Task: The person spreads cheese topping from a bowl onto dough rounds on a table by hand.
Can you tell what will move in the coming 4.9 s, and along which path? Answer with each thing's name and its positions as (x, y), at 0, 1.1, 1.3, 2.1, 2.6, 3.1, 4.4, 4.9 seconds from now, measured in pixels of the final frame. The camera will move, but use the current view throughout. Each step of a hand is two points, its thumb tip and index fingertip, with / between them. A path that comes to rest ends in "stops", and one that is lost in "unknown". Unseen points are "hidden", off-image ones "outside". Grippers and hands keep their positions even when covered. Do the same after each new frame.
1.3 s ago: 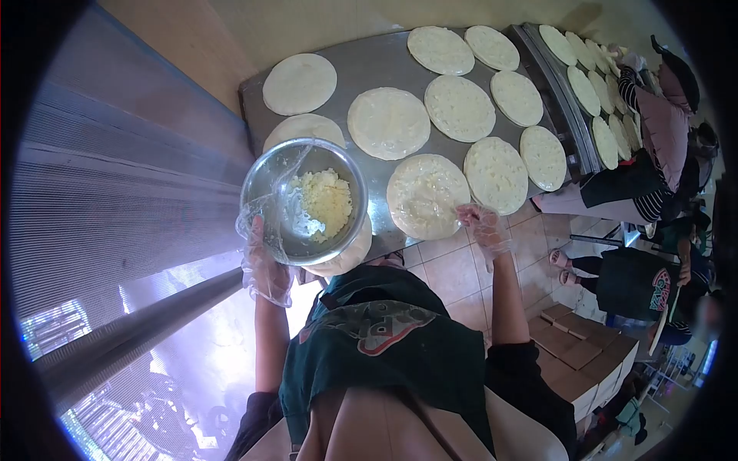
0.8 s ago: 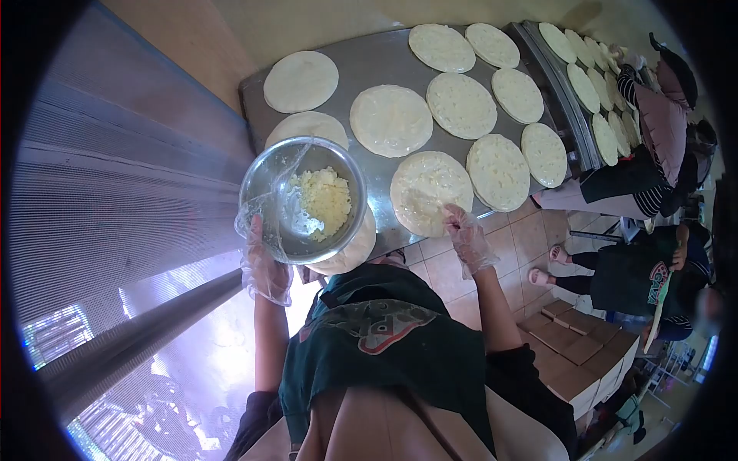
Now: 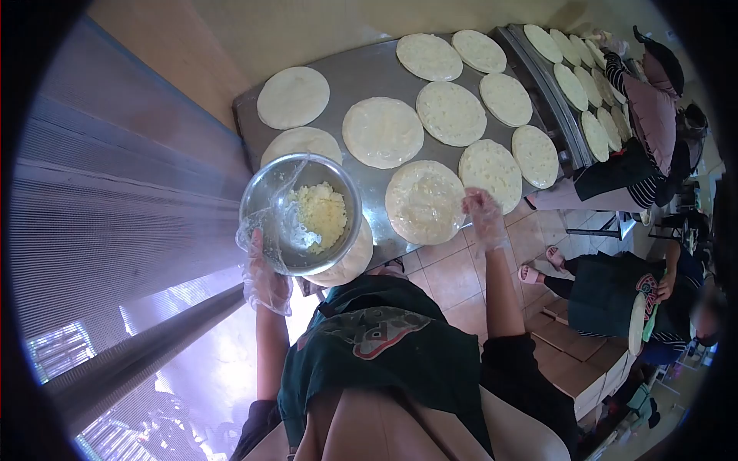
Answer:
steel bowl of grated cheese: (301, 214) (303, 229) (314, 231) (292, 204) (260, 220) (257, 221) (253, 225) (251, 226)
left hand: (257, 235)/(272, 223) (260, 235)/(267, 228) (265, 239)/(272, 238) (252, 226)/(266, 219) (225, 248)/(233, 236) (220, 248)/(232, 236) (218, 253)/(229, 237) (218, 255)/(228, 240)
right hand: (467, 202)/(464, 193) (299, 263)/(296, 256) (305, 274)/(304, 268) (348, 137)/(342, 132) (379, 93)/(374, 94) (361, 106)/(359, 109) (387, 144)/(385, 145) (415, 135)/(410, 136)

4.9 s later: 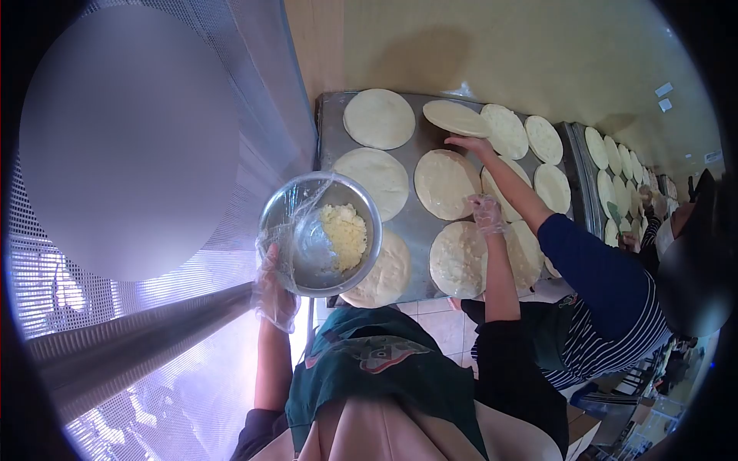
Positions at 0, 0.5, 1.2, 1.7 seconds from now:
right hand: (475, 201)/(470, 199) (472, 165)/(467, 165) (442, 118)/(437, 140) (422, 135)/(400, 149)

